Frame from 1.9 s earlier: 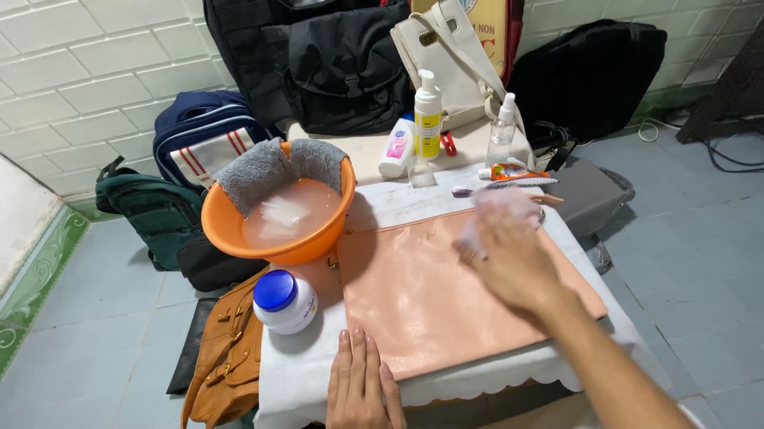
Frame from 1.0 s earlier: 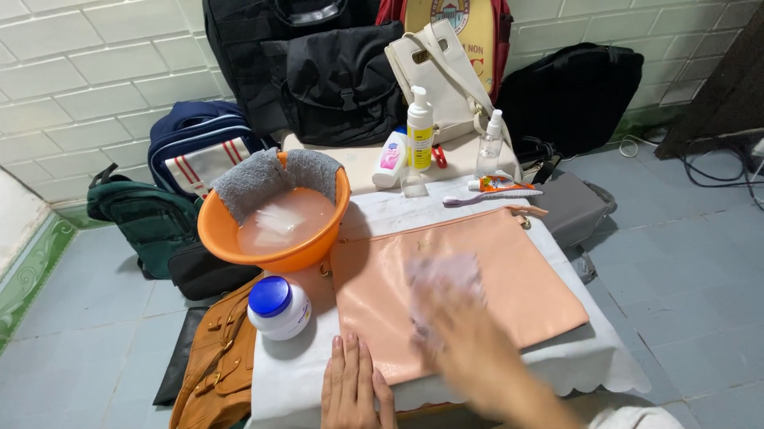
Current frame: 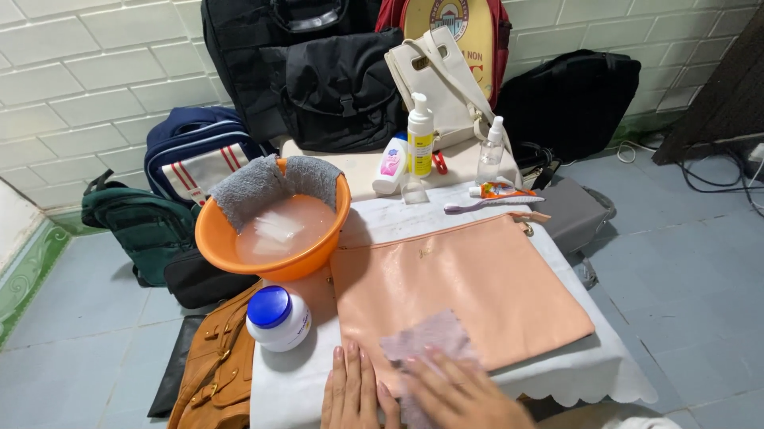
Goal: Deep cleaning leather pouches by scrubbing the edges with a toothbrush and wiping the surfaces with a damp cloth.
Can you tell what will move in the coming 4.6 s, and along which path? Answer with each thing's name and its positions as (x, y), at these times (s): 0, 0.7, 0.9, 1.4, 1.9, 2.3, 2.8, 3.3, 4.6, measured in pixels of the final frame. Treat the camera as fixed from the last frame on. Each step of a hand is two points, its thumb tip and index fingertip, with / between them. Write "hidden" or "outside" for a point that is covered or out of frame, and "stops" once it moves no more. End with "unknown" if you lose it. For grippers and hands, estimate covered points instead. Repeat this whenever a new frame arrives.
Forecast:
small pink and grey wiping cloth: (430, 355) (484, 334) (525, 326) (540, 279) (483, 354) (571, 328) (436, 358) (398, 359) (510, 230)
left hand: (381, 389)/(365, 356) (382, 387)/(364, 355) (382, 385)/(365, 353) (384, 388)/(365, 356) (385, 390)/(364, 358) (390, 391)/(368, 354) (378, 398)/(367, 360) (359, 403)/(349, 372) (427, 321)/(404, 287)
right hand: (436, 412)/(409, 375) (457, 400)/(455, 342) (511, 373)/(510, 318) (527, 312)/(528, 272) (431, 418)/(460, 360) (554, 352)/(565, 313) (417, 425)/(424, 369) (381, 409)/(369, 380) (487, 255)/(497, 222)

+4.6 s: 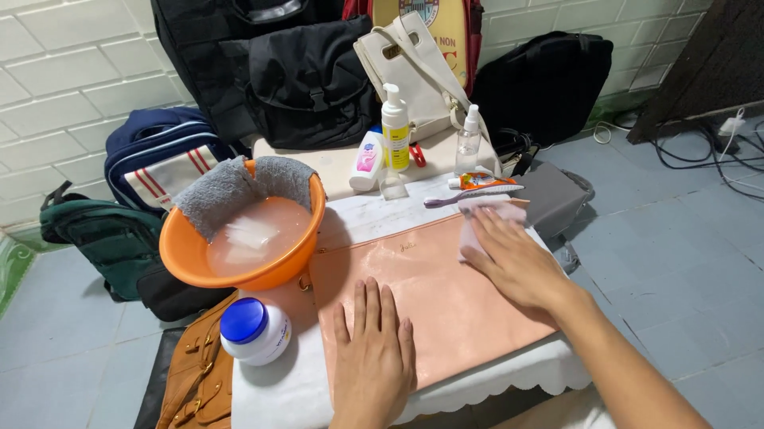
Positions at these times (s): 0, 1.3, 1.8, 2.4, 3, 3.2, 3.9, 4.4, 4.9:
pink and black leather pouch: (438, 296) (434, 305) (438, 302) (430, 308) (430, 308) (432, 306) (431, 311) stops
small pink and grey wiping cloth: (489, 224) (453, 351) (437, 278) (446, 272) (425, 271) (375, 312) (472, 283) (519, 342) (538, 318)
left hand: (408, 325)/(383, 290) (397, 320)/(384, 307) (385, 294)/(380, 270) (346, 288)/(341, 261) (328, 284)/(342, 253) (342, 290)/(336, 252) (356, 289)/(347, 257) (362, 288)/(357, 259) (370, 288)/(362, 260)
right hand: (467, 252)/(476, 215) (442, 422)/(434, 349) (418, 323)/(409, 277) (427, 303)/(420, 273) (406, 306)/(400, 269) (369, 373)/(345, 337) (467, 311)/(462, 298) (521, 290)/(498, 288) (528, 269)/(512, 305)

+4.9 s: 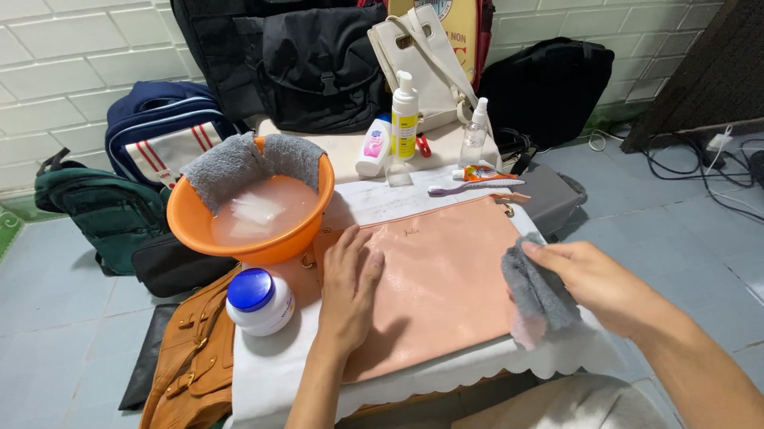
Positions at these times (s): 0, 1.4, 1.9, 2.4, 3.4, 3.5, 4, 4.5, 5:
small pink and grey wiping cloth: (537, 292) (490, 217) (463, 296) (409, 290) (463, 253) (454, 227) (386, 242) (442, 310) (400, 317)
left hand: (380, 257)/(371, 234) (379, 256)/(376, 235) (376, 254)/(372, 238) (354, 250)/(354, 226) (328, 259)/(331, 223) (332, 258)/(332, 223) (318, 265)/(324, 227) (322, 258)/(331, 226) (345, 255)/(342, 226)
right hand: (530, 246)/(513, 280) (470, 248)/(477, 212) (457, 347)/(449, 291) (376, 351)/(379, 285) (452, 301)/(447, 277) (433, 250)/(443, 214) (362, 282)/(367, 241) (443, 339)/(418, 300) (374, 392)/(378, 326)

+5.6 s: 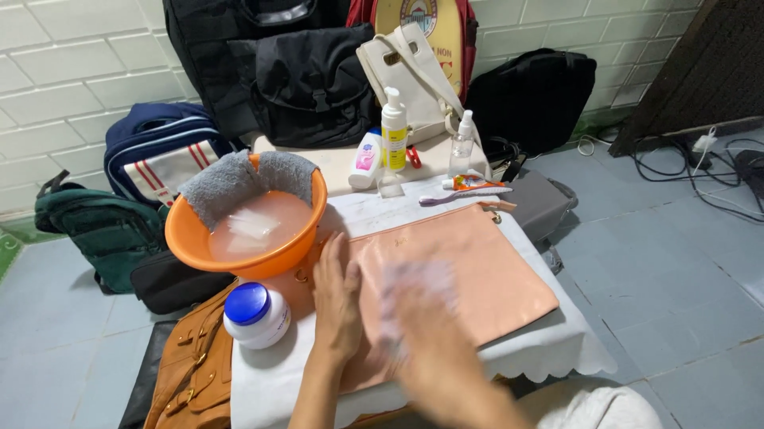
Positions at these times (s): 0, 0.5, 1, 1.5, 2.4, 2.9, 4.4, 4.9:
small pink and grey wiping cloth: (418, 300) (442, 239) (453, 248) (388, 323) (402, 291) (489, 238) (449, 219) (489, 242)
left hand: (355, 267)/(341, 236) (341, 268)/(334, 237) (332, 264)/(332, 235) (328, 263)/(332, 235) (330, 261)/(342, 237) stops
right hand: (378, 342)/(385, 308) (401, 258)/(418, 227) (436, 277)/(441, 234) (392, 336)/(388, 291) (363, 322)/(362, 275) (460, 247)/(480, 212) (405, 252)/(430, 208) (471, 282)/(481, 242)

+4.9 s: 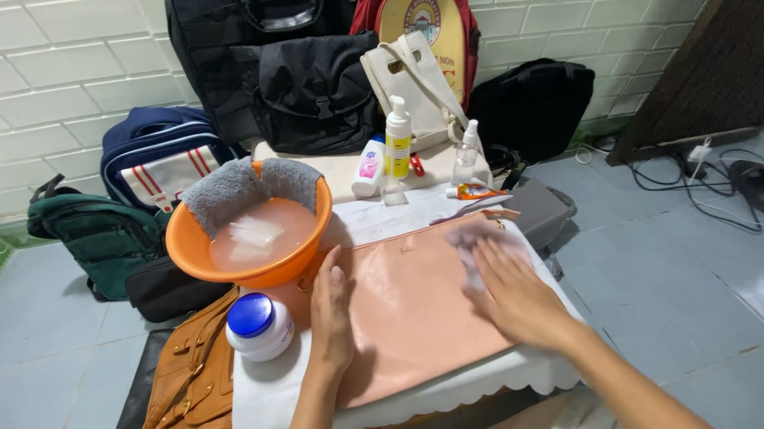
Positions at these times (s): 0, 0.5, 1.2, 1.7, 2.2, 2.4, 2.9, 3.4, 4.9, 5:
pink and black leather pouch: (430, 304) (431, 301) (433, 303) (440, 301) (450, 310) (448, 312) (443, 310) (497, 213) (438, 317) (436, 319)
small pink and grey wiping cloth: (488, 251) (392, 337) (374, 309) (376, 320) (399, 349) (383, 346) (377, 339) (576, 242) (527, 279) (515, 294)
left hand: (336, 272)/(339, 249) (331, 274)/(336, 251) (317, 281)/(331, 255) (312, 284)/(321, 252) (337, 279)/(350, 242) (325, 332)/(345, 275) (273, 389)/(307, 340) (426, 363)/(438, 346) (354, 354)/(327, 329) (351, 354)/(324, 329)
right hand: (472, 293)/(481, 251) (402, 396)/(379, 355) (344, 385)/(354, 320) (365, 406)/(353, 344) (377, 404)/(375, 390) (351, 416)/(361, 370) (373, 383)/(375, 374) (569, 198)/(558, 157) (482, 319)/(497, 277) (477, 344)/(482, 297)

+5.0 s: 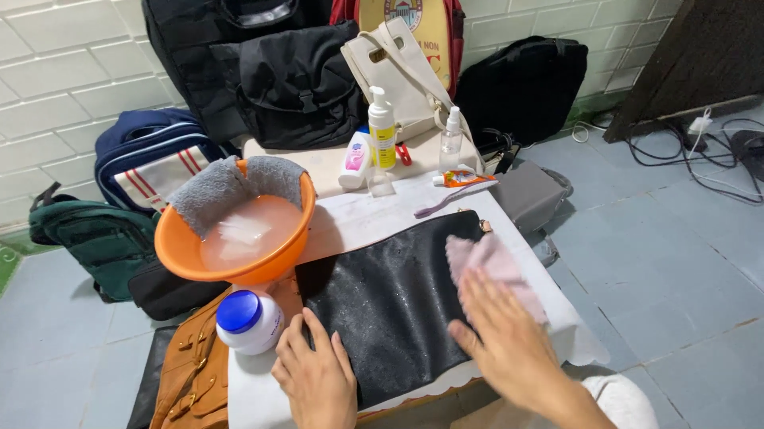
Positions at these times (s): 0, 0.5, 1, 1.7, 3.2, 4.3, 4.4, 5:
small pink and grey wiping cloth: (492, 275) (456, 242) (479, 238) (467, 240) (376, 361) (385, 339) (379, 343) (327, 317)
left hand: (336, 340)/(309, 318) (338, 341)/(314, 317) (339, 343)/(315, 316) (337, 343)/(312, 316) (301, 341)/(294, 314) (342, 341)/(313, 313) (337, 341)/(312, 313) (347, 400)/(319, 369)
right hand: (454, 326)/(462, 279) (414, 269)/(422, 227) (447, 274)/(460, 232) (433, 274)/(443, 236) (380, 427)/(347, 393) outside/(357, 367) (350, 423)/(357, 363) (310, 374)/(299, 324)

